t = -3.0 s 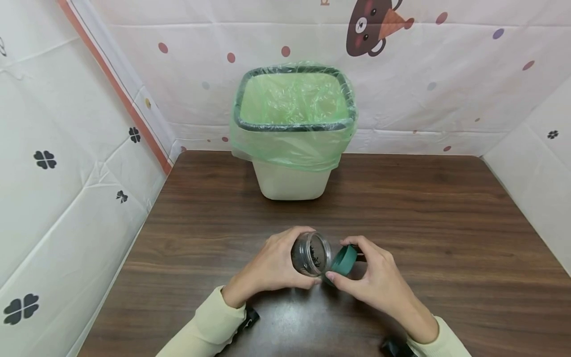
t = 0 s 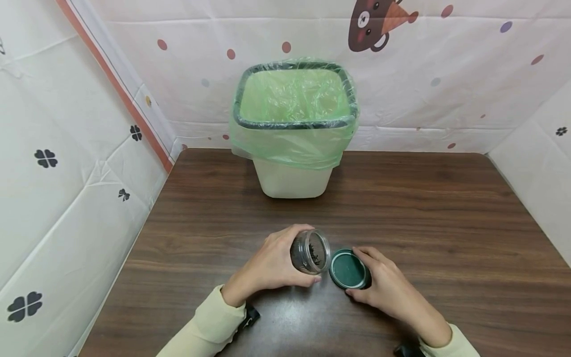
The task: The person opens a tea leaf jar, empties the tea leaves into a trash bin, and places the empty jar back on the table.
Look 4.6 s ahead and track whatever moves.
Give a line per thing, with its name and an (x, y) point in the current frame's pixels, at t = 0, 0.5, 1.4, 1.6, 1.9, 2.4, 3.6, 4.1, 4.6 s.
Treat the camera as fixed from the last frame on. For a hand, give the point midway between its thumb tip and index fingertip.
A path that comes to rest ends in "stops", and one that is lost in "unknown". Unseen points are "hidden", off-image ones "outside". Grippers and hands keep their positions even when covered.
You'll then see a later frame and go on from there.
clear glass jar: (309, 252) (308, 251) (305, 246) (305, 245) (305, 244) (304, 241) (302, 235) (301, 233) (301, 230)
dark tea leaves: (313, 254) (312, 253) (309, 248) (308, 247) (307, 246) (306, 243) (305, 237) stops
left hand: (319, 256) (319, 254) (316, 250) (315, 249) (315, 249) (313, 246) (313, 238) stops
right hand: (353, 272) (350, 272) (351, 252) (351, 250) (352, 244) (350, 237) (352, 218) (355, 212) (357, 207)

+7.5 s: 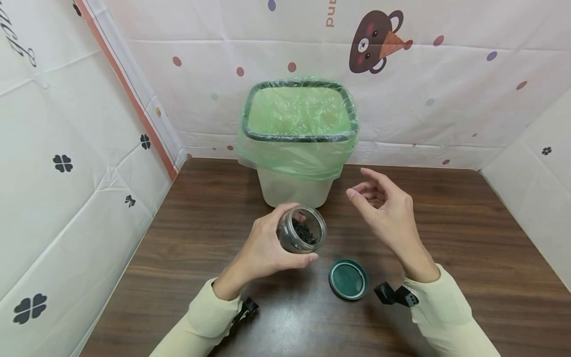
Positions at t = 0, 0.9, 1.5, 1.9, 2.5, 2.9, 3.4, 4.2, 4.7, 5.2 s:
clear glass jar: (301, 230) (299, 226) (297, 224) (295, 220) (288, 212) (286, 212) (283, 208) (276, 202) (273, 198) (273, 198)
dark tea leaves: (303, 233) (302, 229) (299, 227) (298, 222) (290, 213) (288, 213) (285, 209) (279, 202) (276, 199) (276, 199)
left hand: (311, 234) (310, 231) (309, 228) (307, 223) (301, 216) (299, 215) unknown
right hand: (359, 182) (362, 171) (365, 160) (366, 154) (364, 143) (366, 136) (367, 129) (365, 119) (361, 115) (355, 110)

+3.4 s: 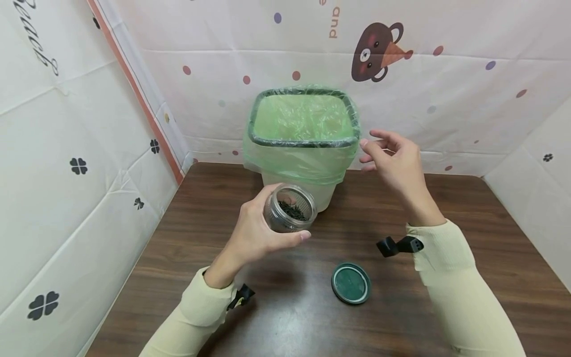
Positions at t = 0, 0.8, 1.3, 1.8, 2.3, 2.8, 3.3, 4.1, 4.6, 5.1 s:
clear glass jar: (287, 210) (281, 203) (278, 200) (277, 199) (273, 197) (269, 193) (262, 181) (259, 170) (257, 164) (255, 155)
dark tea leaves: (289, 210) (284, 203) (281, 201) (280, 200) (276, 199) (272, 194) (265, 182) (262, 172) (260, 166) (255, 160)
right hand: (368, 134) (366, 125) (363, 121) (357, 116) (352, 120) (352, 128) (355, 130) stops

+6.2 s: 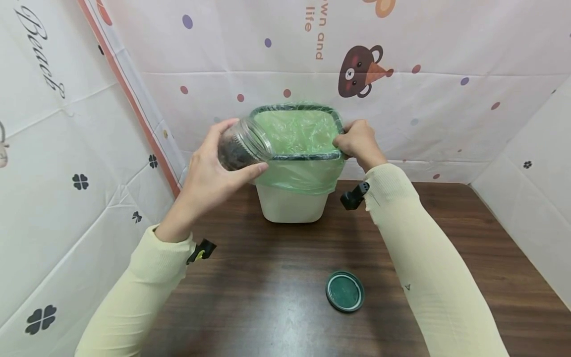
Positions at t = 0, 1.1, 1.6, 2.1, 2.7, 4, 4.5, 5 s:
clear glass jar: (244, 147) (245, 138) (247, 129) (246, 124) (253, 123) (263, 120) (266, 121) (268, 122)
dark tea leaves: (236, 155) (238, 146) (239, 134) (239, 131) (246, 129) (254, 125) (257, 126) (260, 127)
left hand: (251, 143) (249, 136) (253, 123) (252, 117) (260, 117) (272, 113) (275, 113) (276, 114)

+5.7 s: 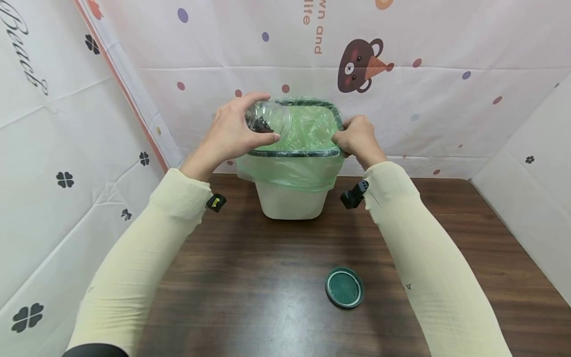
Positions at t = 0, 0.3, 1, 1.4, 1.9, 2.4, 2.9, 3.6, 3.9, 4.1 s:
dark tea leaves: (260, 125) (259, 126) (261, 128) (262, 128) (260, 128) (260, 130) (265, 137) hidden hidden hidden
left hand: (276, 113) (275, 114) (279, 119) (279, 119) (278, 120) (276, 124) stops

